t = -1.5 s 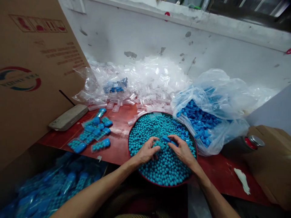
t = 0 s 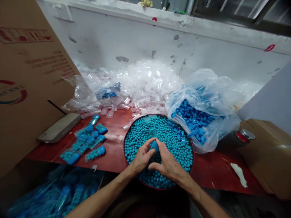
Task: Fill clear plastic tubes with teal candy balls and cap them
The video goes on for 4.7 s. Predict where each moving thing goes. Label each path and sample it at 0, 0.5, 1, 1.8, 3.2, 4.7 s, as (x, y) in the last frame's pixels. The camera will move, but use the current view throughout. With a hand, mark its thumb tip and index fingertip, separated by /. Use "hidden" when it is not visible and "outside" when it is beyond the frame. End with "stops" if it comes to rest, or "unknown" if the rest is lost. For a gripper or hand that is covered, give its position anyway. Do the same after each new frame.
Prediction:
clear candy tube with blue cap: (154, 150) (153, 155) (104, 138) (111, 138) stops
clear candy tube with blue cap: hidden hidden hidden (156, 141) (153, 145) (156, 150)
left hand: (156, 150)/(156, 139) (157, 152)/(157, 148) (110, 136)/(108, 131) (155, 145)/(156, 139) (155, 144)/(156, 140) (157, 149)/(157, 147)
right hand: (149, 163)/(153, 141) (146, 164)/(154, 145) (175, 133)/(173, 129) (161, 142)/(159, 137) (167, 131)/(167, 128) (160, 147)/(155, 142)

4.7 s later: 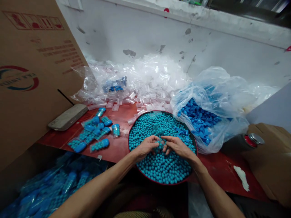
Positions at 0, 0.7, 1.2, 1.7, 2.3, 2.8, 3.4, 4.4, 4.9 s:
left hand: (162, 145)/(161, 142) (158, 139)/(158, 136) (161, 142)/(160, 139) (160, 141)/(160, 139) (161, 143)/(160, 138) (161, 146)/(160, 135) (162, 146)/(162, 136) (163, 149)/(165, 139) (162, 149)/(163, 138)
right hand: (164, 143)/(159, 137) (169, 154)/(166, 152) (171, 136)/(170, 138) (192, 152)/(182, 148) (165, 145)/(160, 135) (166, 146)/(161, 139) (167, 149)/(160, 143) (166, 146)/(163, 144) (166, 147)/(161, 144)

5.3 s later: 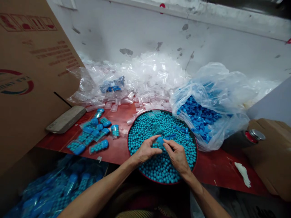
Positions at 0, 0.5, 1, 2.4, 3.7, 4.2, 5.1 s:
clear candy tube with blue cap: (158, 144) (157, 143) (157, 144) (158, 145) (159, 151) (118, 128) (104, 129)
left hand: (162, 151)/(161, 136) (162, 151)/(160, 136) (161, 150)/(161, 136) (161, 145)/(161, 134) (164, 147)/(161, 143) (123, 128)/(121, 123) (158, 136)/(159, 133)
right hand: (164, 144)/(161, 141) (163, 143)/(159, 140) (163, 146)/(158, 145) (154, 161)/(161, 133) (154, 160)/(159, 140) (167, 137)/(165, 131) (162, 137)/(159, 128)

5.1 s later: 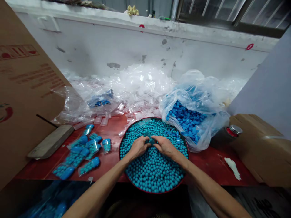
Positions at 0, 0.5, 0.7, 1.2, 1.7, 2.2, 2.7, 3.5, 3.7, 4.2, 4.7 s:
clear candy tube with blue cap: (150, 142) (149, 143) (149, 143) (150, 143) (149, 145) (150, 144) (150, 147) (149, 148) (151, 151) stops
left hand: (151, 145)/(151, 142) (151, 144)/(151, 143) (152, 143)/(152, 142) (150, 143)/(152, 142) (152, 145)/(152, 139) (152, 145)/(152, 137) (154, 153)/(152, 139) (154, 148)/(152, 138) (153, 148)/(152, 141) (152, 148)/(152, 144) (153, 152)/(153, 147)
right hand: (154, 146)/(150, 137) (163, 136)/(164, 134) (162, 139)/(162, 138) (159, 138)/(155, 134) (155, 142)/(151, 139) (157, 143)/(152, 138) (155, 145)/(149, 141) (151, 162)/(150, 142) (148, 165)/(151, 147) (150, 161)/(151, 150) (157, 146)/(158, 139)

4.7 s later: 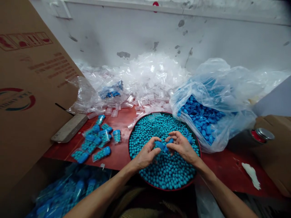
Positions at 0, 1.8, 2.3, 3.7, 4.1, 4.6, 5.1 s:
clear candy tube with blue cap: (159, 148) (105, 134) (112, 143) stops
clear candy tube with blue cap: hidden hidden (156, 133) (158, 144) (159, 142) (160, 144) (159, 147)
left hand: (163, 150)/(162, 143) (108, 132)/(107, 127) (158, 137)/(156, 130) (159, 140)/(161, 140) (162, 146)/(161, 136) (163, 148)/(162, 135) (164, 152)/(163, 139)
right hand: (167, 144)/(168, 135) (174, 141)/(169, 137) (169, 148)/(167, 146) (167, 140)/(162, 134) (166, 142)/(161, 136) (166, 144)/(161, 139) (166, 148)/(160, 142)

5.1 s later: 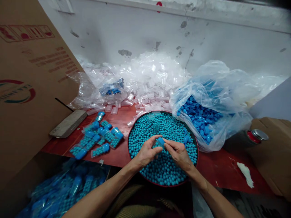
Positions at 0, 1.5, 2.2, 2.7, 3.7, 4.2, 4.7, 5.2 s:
clear candy tube with blue cap: (158, 144) (160, 146) (157, 150) (105, 128) (121, 143) stops
clear candy tube with blue cap: hidden hidden hidden hidden (159, 131) (161, 135) (163, 139) (162, 141)
left hand: (164, 150)/(163, 137) (162, 148)/(162, 134) (157, 146)/(159, 141) (110, 126)/(108, 120) (162, 132)/(161, 130) (164, 136)/(162, 135) (164, 138)/(166, 136) (166, 141)/(166, 135)
right hand: (165, 145)/(160, 139) (156, 161)/(162, 136) (152, 159)/(157, 139) (190, 136)/(188, 132) (173, 139)/(173, 139) (168, 133)/(163, 130) (169, 134)/(168, 135) (169, 138)/(166, 140)

